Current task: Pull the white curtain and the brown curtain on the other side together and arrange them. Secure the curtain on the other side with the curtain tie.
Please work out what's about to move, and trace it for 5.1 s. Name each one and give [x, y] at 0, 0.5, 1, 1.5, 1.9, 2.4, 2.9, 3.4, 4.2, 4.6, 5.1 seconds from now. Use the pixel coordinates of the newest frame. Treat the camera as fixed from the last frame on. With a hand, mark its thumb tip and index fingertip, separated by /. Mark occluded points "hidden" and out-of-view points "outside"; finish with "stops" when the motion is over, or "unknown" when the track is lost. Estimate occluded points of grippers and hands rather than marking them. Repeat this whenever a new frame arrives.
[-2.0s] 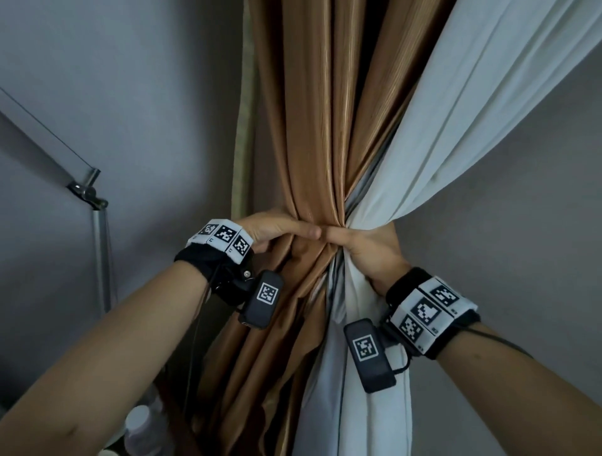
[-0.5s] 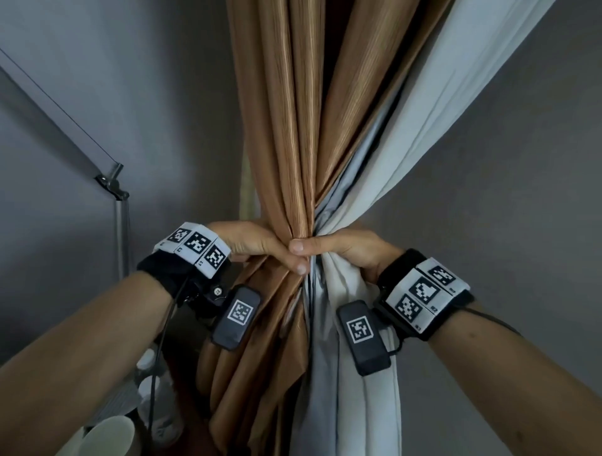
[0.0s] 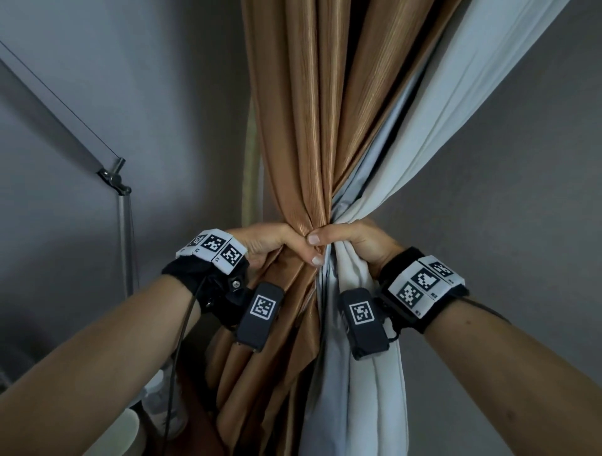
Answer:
bunched brown and white curtains: [327, 221] [323, 207] [330, 218] [328, 215] [329, 219] [328, 219] [325, 219] [321, 220] [331, 219] [337, 210] [336, 215]
brown fabric curtain tie: hidden hidden hidden hidden [283, 377] outside [312, 436] [314, 409] [314, 409] [314, 409] [341, 416]
left hand: [323, 274]/[334, 265] [322, 233]/[277, 197] [316, 275]/[296, 274] [307, 269]/[292, 283] [312, 302]/[293, 308] [320, 308]/[311, 304] [306, 280]/[326, 270] [349, 244]/[276, 178] [368, 220]/[341, 209] [365, 209]/[340, 195] [368, 212]/[334, 192]
right hand: [307, 242]/[301, 230] [305, 215]/[322, 206] [309, 219]/[325, 208] [307, 217]/[322, 209] [307, 220]/[320, 213] [303, 218]/[321, 210] [304, 217]/[322, 209] [307, 234]/[305, 224] [292, 248]/[321, 203] [314, 261]/[344, 266] [325, 294]/[337, 290]

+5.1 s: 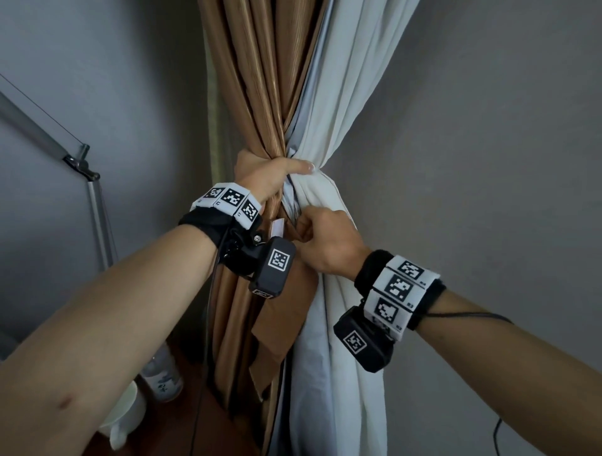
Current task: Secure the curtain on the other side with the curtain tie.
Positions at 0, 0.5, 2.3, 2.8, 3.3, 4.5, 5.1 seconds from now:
bunched brown and white curtains: [292, 174] [296, 173] [259, 171] [260, 175] [271, 175] [289, 178] [284, 181]
brown fabric curtain tie: [290, 306] [334, 313] [270, 235] [271, 225] [272, 212] [299, 228] [297, 237]
left hand: [317, 166]/[289, 155] [318, 166]/[294, 155] [279, 184]/[269, 157] [270, 181]/[267, 147] [283, 174]/[277, 163] [258, 226]/[269, 219] [255, 221]/[248, 228]
right hand: [289, 243]/[298, 238] [292, 252]/[307, 232] [299, 186]/[285, 194] unknown

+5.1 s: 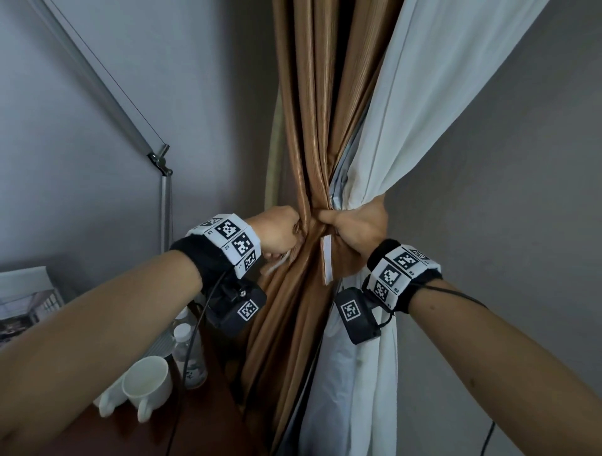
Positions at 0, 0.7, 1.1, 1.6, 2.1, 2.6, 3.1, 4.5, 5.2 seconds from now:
bunched brown and white curtains: [334, 199] [335, 203] [334, 201] [338, 202] [340, 215] [330, 217] [334, 214] [331, 208] [331, 208]
brown fabric curtain tie: [340, 259] [343, 259] [339, 258] [342, 261] [344, 251] [333, 248] [338, 243] [318, 244] [334, 235]
left hand: [300, 233]/[292, 239] [315, 244]/[315, 235] [304, 229]/[298, 233] [337, 247]/[311, 242] [326, 236]/[306, 240] [308, 239]/[307, 251] [313, 236]/[316, 241] [315, 229]/[315, 222] [326, 223]/[319, 228]
right hand: [317, 211]/[368, 197] [300, 215]/[348, 197] [311, 205]/[361, 196] [319, 203]/[371, 196] [324, 249]/[369, 216] [313, 242]/[356, 221] [316, 245]/[364, 225] [320, 240]/[327, 236] [305, 262]/[307, 253]

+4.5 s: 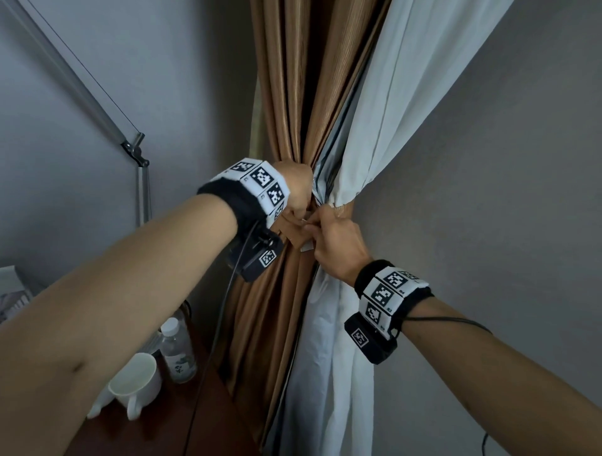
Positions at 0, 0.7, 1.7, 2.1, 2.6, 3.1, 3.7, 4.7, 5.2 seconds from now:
brown fabric curtain tie: [306, 230] [321, 220] [307, 228] [305, 226] [305, 224] [310, 223] [315, 223] [308, 235] [308, 235]
left hand: [302, 216]/[302, 209] [312, 209]/[306, 215] [310, 205]/[308, 214] [302, 201]/[308, 208] [308, 207]/[306, 204] [308, 211]/[307, 209] [307, 233]/[307, 217] [262, 219]/[270, 217] unknown
right hand: [308, 226]/[314, 222] [294, 248]/[295, 240] [306, 235]/[310, 239] [309, 237]/[313, 239] [294, 235]/[303, 244] [304, 239]/[316, 253] [304, 238]/[334, 250] [338, 216]/[329, 219] unknown

